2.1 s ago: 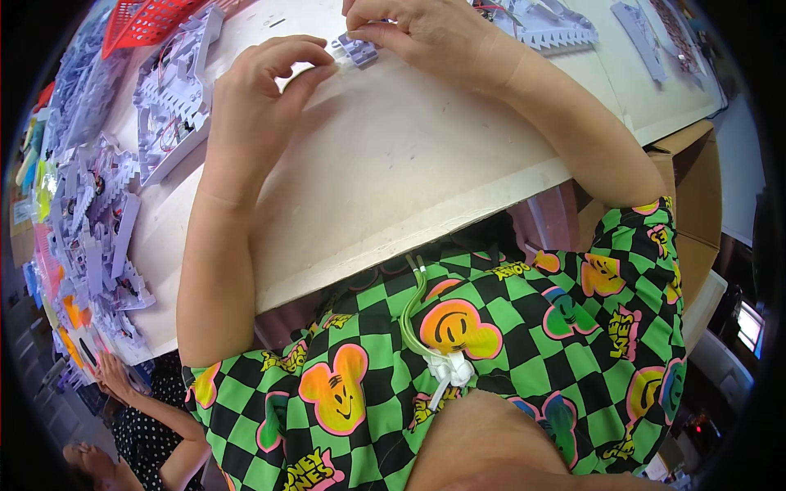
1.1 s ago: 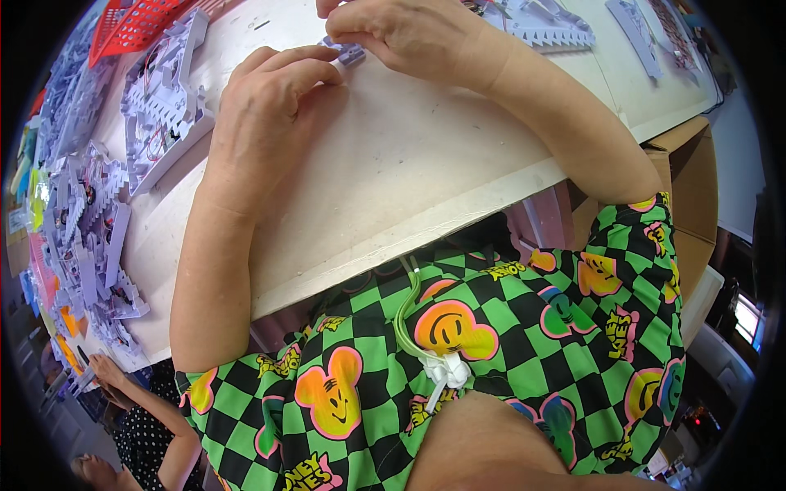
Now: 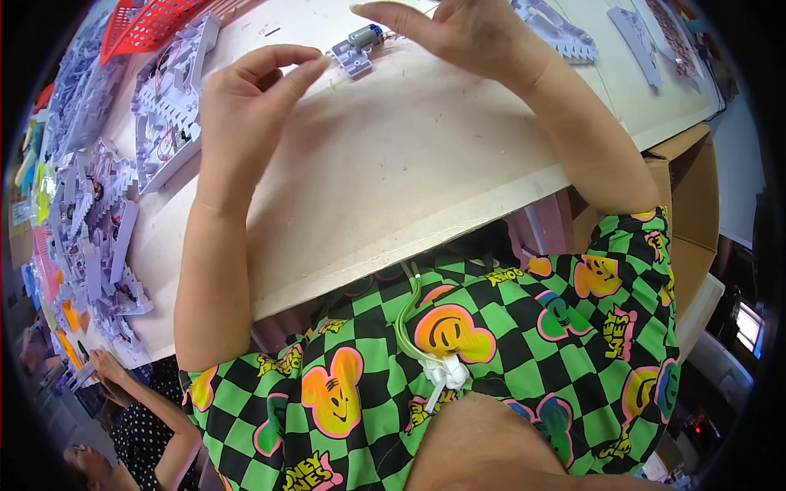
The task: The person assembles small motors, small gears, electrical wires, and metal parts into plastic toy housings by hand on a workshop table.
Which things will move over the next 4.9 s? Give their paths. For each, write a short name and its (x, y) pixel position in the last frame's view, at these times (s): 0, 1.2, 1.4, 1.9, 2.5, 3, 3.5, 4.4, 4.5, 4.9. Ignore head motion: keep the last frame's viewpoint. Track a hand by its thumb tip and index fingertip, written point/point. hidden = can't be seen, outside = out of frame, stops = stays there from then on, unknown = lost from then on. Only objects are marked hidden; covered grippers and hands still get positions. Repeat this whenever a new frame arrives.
lavender serrated toy housing: (553, 28) (553, 28) (553, 28) (553, 28) (453, 10) outside stops
lavender serrated toy housing: (636, 44) (636, 44) (636, 44) (636, 44) (636, 44) (590, 16) (601, 53) (444, 85) (447, 88) (453, 93)
small motor with blue cap: (366, 37) hidden hidden (392, 40) (358, 38) outside outside stops
small lavender gearbox casing: (351, 60) (360, 62) (356, 64) (373, 57) (339, 50) (379, 1) outside stops
small motor with blue cap: hidden hidden hidden hidden hidden hidden hidden (408, 103) (408, 103) (423, 92)
left hand: (320, 67)/(319, 62) (366, 82)/(352, 44) (358, 81)/(342, 34) (354, 91)/(345, 65) (328, 74)/(320, 58) (364, 13)/outside (431, 53)/(451, 28) (406, 123)/(394, 75) (414, 127)/(401, 77) (423, 133)/(409, 81)
right hand: (363, 29)/(344, 9) (372, 55)/(376, 43) (367, 59)/(372, 49) (411, 32)/(412, 23) (483, 52)/outside (558, 18)/outside (597, 76)/(618, 59) (445, 68)/(444, 63) (439, 72)/(438, 68) (446, 69)/(446, 65)

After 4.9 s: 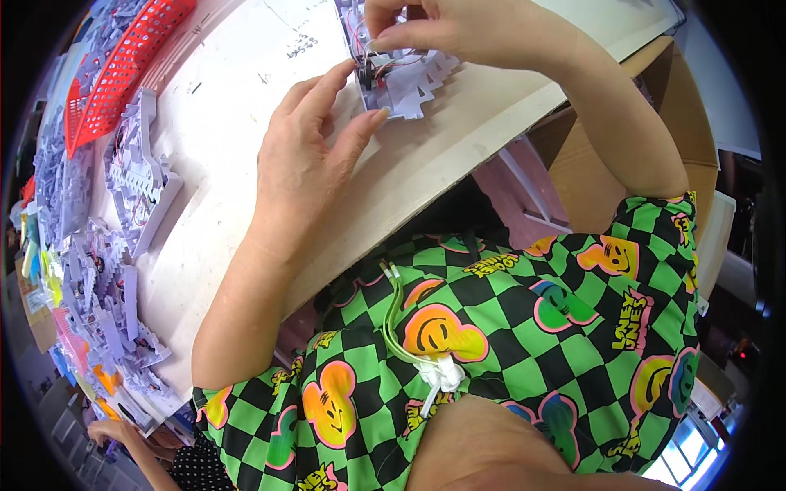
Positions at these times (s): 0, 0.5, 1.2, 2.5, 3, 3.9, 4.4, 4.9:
lavender serrated toy housing: (395, 69) (392, 69) (389, 59) (383, 36) outside stops
small motor with blue cap: (366, 76) (366, 85) (335, 36) (255, 49) (294, 55) (320, 31) (304, 48) (307, 46)
small round black speaker: hidden hidden (357, 62) (365, 60) (493, 93) stops
left hand: (380, 120)/(351, 68) (377, 119)/(346, 69) (345, 58)/(324, 27) (235, 48)/(270, 35) (264, 54)/(297, 58) (66, 116)/(63, 107) (77, 166)/(70, 153) (53, 180)/(49, 177)
right hand: (385, 44)/(385, 39) (363, 31)/(373, 23) (360, 3)/outside (381, 66)/(380, 48) (333, 26)/(323, 3) (351, 31)/(343, 13) (336, 41)/(331, 23) (334, 43)/(332, 24)

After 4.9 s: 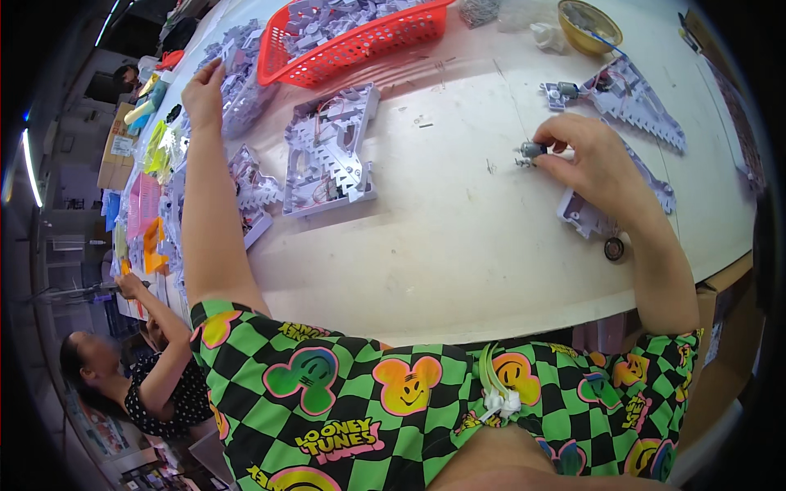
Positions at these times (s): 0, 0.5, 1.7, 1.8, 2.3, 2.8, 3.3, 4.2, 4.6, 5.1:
small motor with blue cap: (532, 150) (530, 106) (512, 138) (509, 133) (510, 136) (515, 127) (492, 151) stops
small lavender gearbox casing: hidden (472, 168) (490, 146) (490, 143) (494, 153) (498, 146) (477, 167) stops
left hand: (226, 68)/(221, 62) (436, 167)/(461, 155) (492, 160)/(484, 117) (493, 159)/(485, 116) (489, 159)/(492, 125) (488, 152)/(496, 119) (445, 111)/(446, 75) (356, 58)/(355, 52) (385, 68)/(387, 58) (386, 55)/(388, 52)
right hand: (543, 156)/(547, 142) (544, 105)/(546, 90) (521, 137)/(522, 115) (518, 134)/(520, 112) (525, 124)/(525, 107) (544, 127)/(552, 122) (552, 102)/(547, 94) (560, 84)/(558, 75) (555, 91)/(552, 84) (544, 94)/(540, 87)

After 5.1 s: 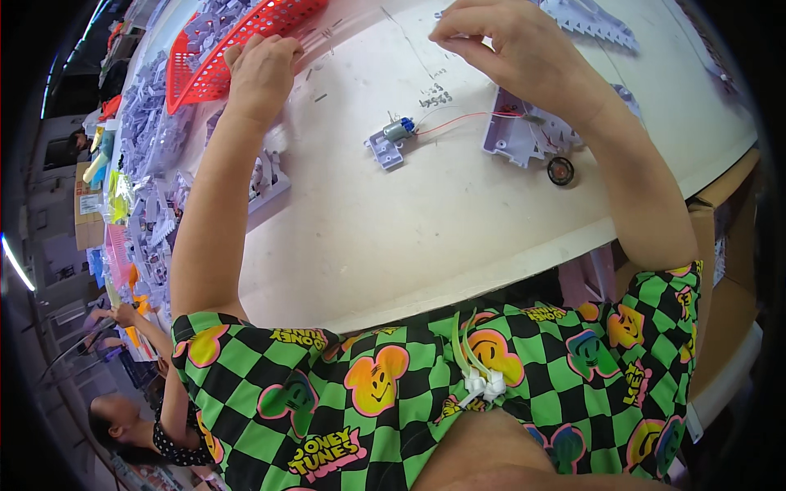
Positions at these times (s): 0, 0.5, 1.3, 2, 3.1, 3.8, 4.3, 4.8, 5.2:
small lavender gearbox casing: (384, 151) (384, 151) (384, 151) (398, 123) hidden (388, 176) (384, 150) (382, 154) (383, 163)
left hand: (296, 55)/(299, 51) (399, 86)/(406, 84) (310, 44)/(312, 42) (354, 97)/(354, 79) (375, 117)/(374, 100) (386, 104)/(387, 71) (416, 120)/(393, 89) stops
right hand: (452, 46)/(448, 40) (405, 73)/(399, 65) (404, 84)/(402, 76) (401, 84)/(401, 84) (401, 132)/(386, 114) (406, 112)/(397, 99) (419, 108)/(412, 94) stops

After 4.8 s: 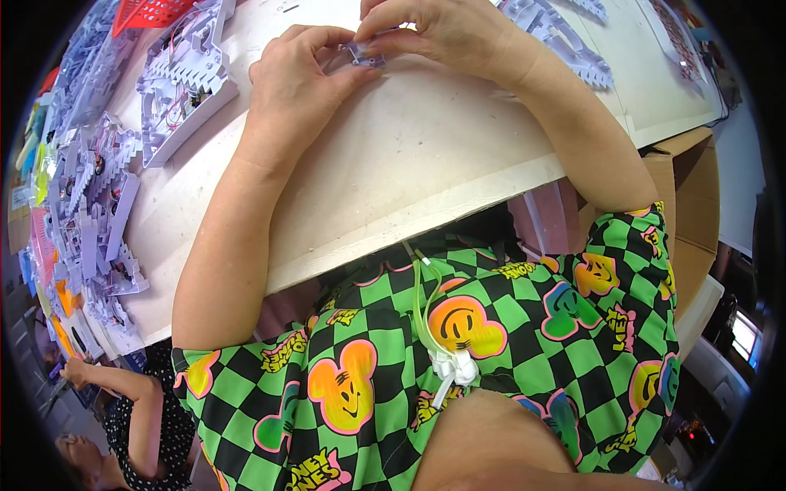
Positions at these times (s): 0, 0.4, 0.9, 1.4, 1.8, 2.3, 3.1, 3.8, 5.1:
lavender serrated toy housing: (554, 41) (554, 41) (554, 41) (492, 47) (524, 36) (539, 27) (592, 20) stops
lavender serrated toy housing: (184, 64) (184, 64) (184, 64) (184, 64) (184, 64) (184, 64) (192, 59) (205, 1) (384, 69)
small motor with blue cap: (396, 25) (402, 20) (409, 14) (419, 38) (477, 7) outside outside outside hidden
small lavender gearbox casing: (365, 54) (370, 56) (391, 31) (397, 51) (458, 13) outside outside outside hidden
small round black speaker: hidden hidden hidden (547, 91) (526, 72) (552, 34) stops
left hand: (370, 72)/(349, 41) (372, 73)/(348, 42) (363, 81)/(339, 48) (344, 84)/(330, 57) (406, 36)/(388, 15) (423, 44)/(410, 10) (185, 100)/(160, 91) (191, 95)/(164, 86) (355, 101)/(348, 65)
right hand: (375, 53)/(369, 40) (376, 56)/(370, 44) (393, 50)/(376, 45) (511, 46)/(516, 36) (536, 40)/(544, 37) (551, 20)/(559, 8) (218, 42)/(242, 34) outside (393, 49)/(382, 44)

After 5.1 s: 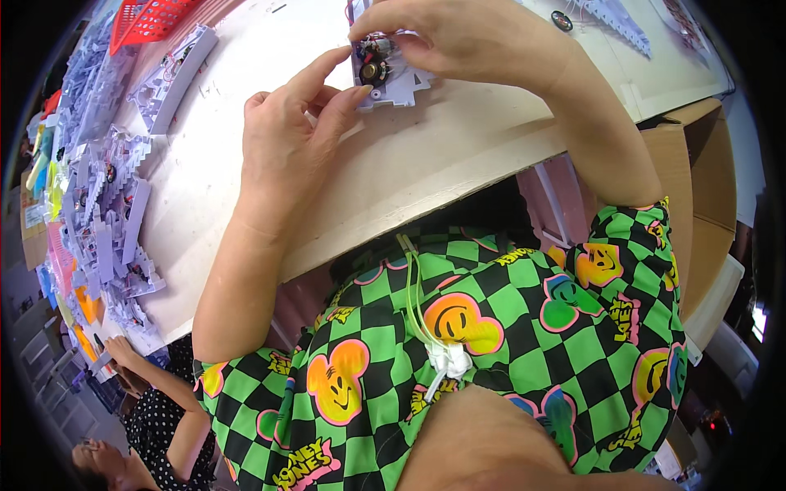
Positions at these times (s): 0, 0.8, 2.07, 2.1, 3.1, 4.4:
small motor with blue cap: (375, 49) (370, 50) (360, 29) (360, 29) (248, 22) (251, 25)
left hand: (364, 96)/(355, 59) (353, 97)/(346, 60) (347, 70)/(317, 32) (350, 62)/(322, 29) (229, 22)/outside (223, 39)/(242, 3)
right hand: (400, 40)/(388, 36) (401, 25)/(383, 22) (377, 11)/(379, 4) (375, 10)/(376, 2) (413, 25)/(395, 3) outside

